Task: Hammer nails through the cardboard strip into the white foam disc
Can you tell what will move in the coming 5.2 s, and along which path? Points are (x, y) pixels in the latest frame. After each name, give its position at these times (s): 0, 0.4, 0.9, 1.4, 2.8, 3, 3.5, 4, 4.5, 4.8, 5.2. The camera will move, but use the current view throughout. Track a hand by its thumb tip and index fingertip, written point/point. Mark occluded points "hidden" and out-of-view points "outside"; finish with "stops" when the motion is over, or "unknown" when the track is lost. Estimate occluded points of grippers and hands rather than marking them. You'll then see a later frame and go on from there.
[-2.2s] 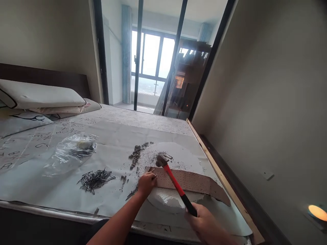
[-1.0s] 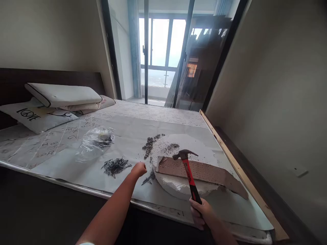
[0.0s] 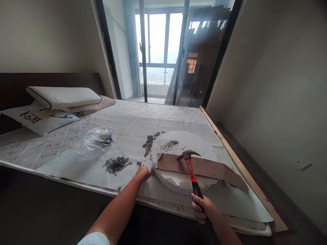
red and black claw hammer: (193, 174) (193, 174) (194, 174) (195, 173) (189, 165) (184, 174) (188, 168) (190, 169) (187, 170) (191, 173) (195, 173)
small metal nail: hidden (149, 156) (164, 156) (171, 158) (171, 159) (170, 160) (171, 160) hidden hidden hidden hidden
left hand: (153, 172)/(151, 170) (152, 156)/(152, 157) (167, 157)/(166, 158) (174, 156)/(169, 165) (172, 161)/(173, 160) (172, 162)/(172, 163) (172, 162)/(172, 162) (169, 162)/(171, 157) (152, 152)/(153, 152) (142, 169)/(146, 168) (145, 175)/(149, 175)
right hand: (192, 193)/(198, 206) (192, 193)/(197, 204) (195, 194)/(199, 204) (197, 195)/(199, 202) (193, 193)/(199, 197) (191, 195)/(198, 200) (193, 197)/(198, 202) (193, 196)/(200, 202) (186, 192)/(193, 199) (189, 192)/(194, 205) (193, 191)/(197, 202)

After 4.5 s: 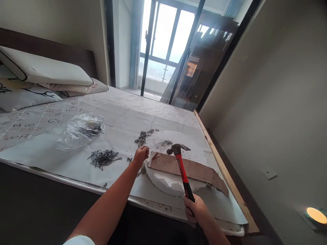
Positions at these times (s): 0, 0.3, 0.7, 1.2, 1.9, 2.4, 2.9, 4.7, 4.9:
red and black claw hammer: (183, 173) (186, 176) (191, 176) (196, 177) (199, 176) (196, 177) (192, 177) hidden hidden
small metal nail: hidden hidden hidden (144, 161) (169, 158) (169, 159) (169, 160) (166, 164) (166, 163)
left hand: (148, 150)/(149, 150) (134, 167)/(137, 166) (136, 173)/(139, 174) (143, 163)/(144, 162) (171, 160)/(169, 158) (170, 160)/(168, 159) (166, 163)/(167, 162) (165, 165)/(166, 164) (165, 165)/(166, 164)
right hand: (181, 195)/(186, 203) (184, 196)/(186, 209) (188, 195)/(190, 206) (192, 194)/(193, 201) (196, 196)/(197, 204) (195, 199)/(196, 206) (196, 202)/(201, 208) unknown

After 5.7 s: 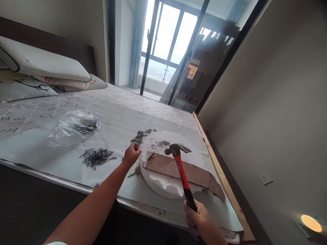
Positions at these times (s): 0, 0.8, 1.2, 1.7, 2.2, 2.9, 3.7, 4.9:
red and black claw hammer: (183, 176) (182, 181) (182, 181) (188, 178) (194, 179) (191, 180) (189, 182) hidden
small metal nail: hidden hidden hidden (155, 155) (167, 161) (166, 162) stops
left hand: (139, 151)/(139, 149) (133, 173)/(137, 170) (133, 171)/(138, 166) (156, 157)/(153, 153) (168, 162)/(165, 162) (166, 162)/(161, 162) (165, 165)/(162, 167) (165, 166)/(162, 169)
right hand: (183, 201)/(187, 211) (181, 206)/(183, 216) (182, 204)/(184, 213) (186, 200)/(187, 207) (192, 202)/(194, 210) (190, 204)/(192, 211) (192, 210)/(197, 219) unknown

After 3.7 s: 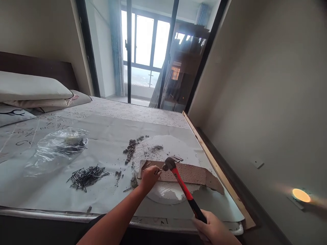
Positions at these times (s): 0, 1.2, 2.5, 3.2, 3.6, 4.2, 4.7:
red and black claw hammer: (183, 186) hidden (181, 182) (179, 183) (184, 185) (183, 184) (189, 184)
small metal nail: hidden hidden hidden hidden hidden (147, 163) (162, 168)
left hand: (160, 172)/(157, 176) (160, 173)/(158, 178) (152, 171)/(152, 171) (125, 177)/(127, 177) (128, 191)/(132, 189) (148, 166)/(146, 164) (164, 168)/(162, 169)

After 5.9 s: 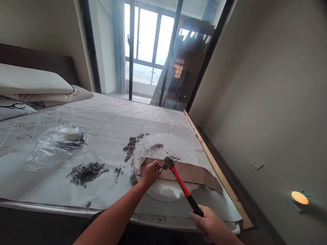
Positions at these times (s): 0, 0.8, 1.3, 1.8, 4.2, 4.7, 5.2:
left hand: (161, 170)/(158, 171) (162, 171)/(163, 170) (163, 171)/(161, 176) (162, 172)/(160, 177) (160, 173)/(160, 178) (156, 166)/(159, 164) (148, 159)/(150, 158)
right hand: (188, 212)/(193, 217) (192, 211)/(200, 216) (188, 214)/(195, 217) (190, 212)/(197, 217) (188, 211)/(194, 217) (189, 209)/(195, 216) (184, 218)/(188, 224)

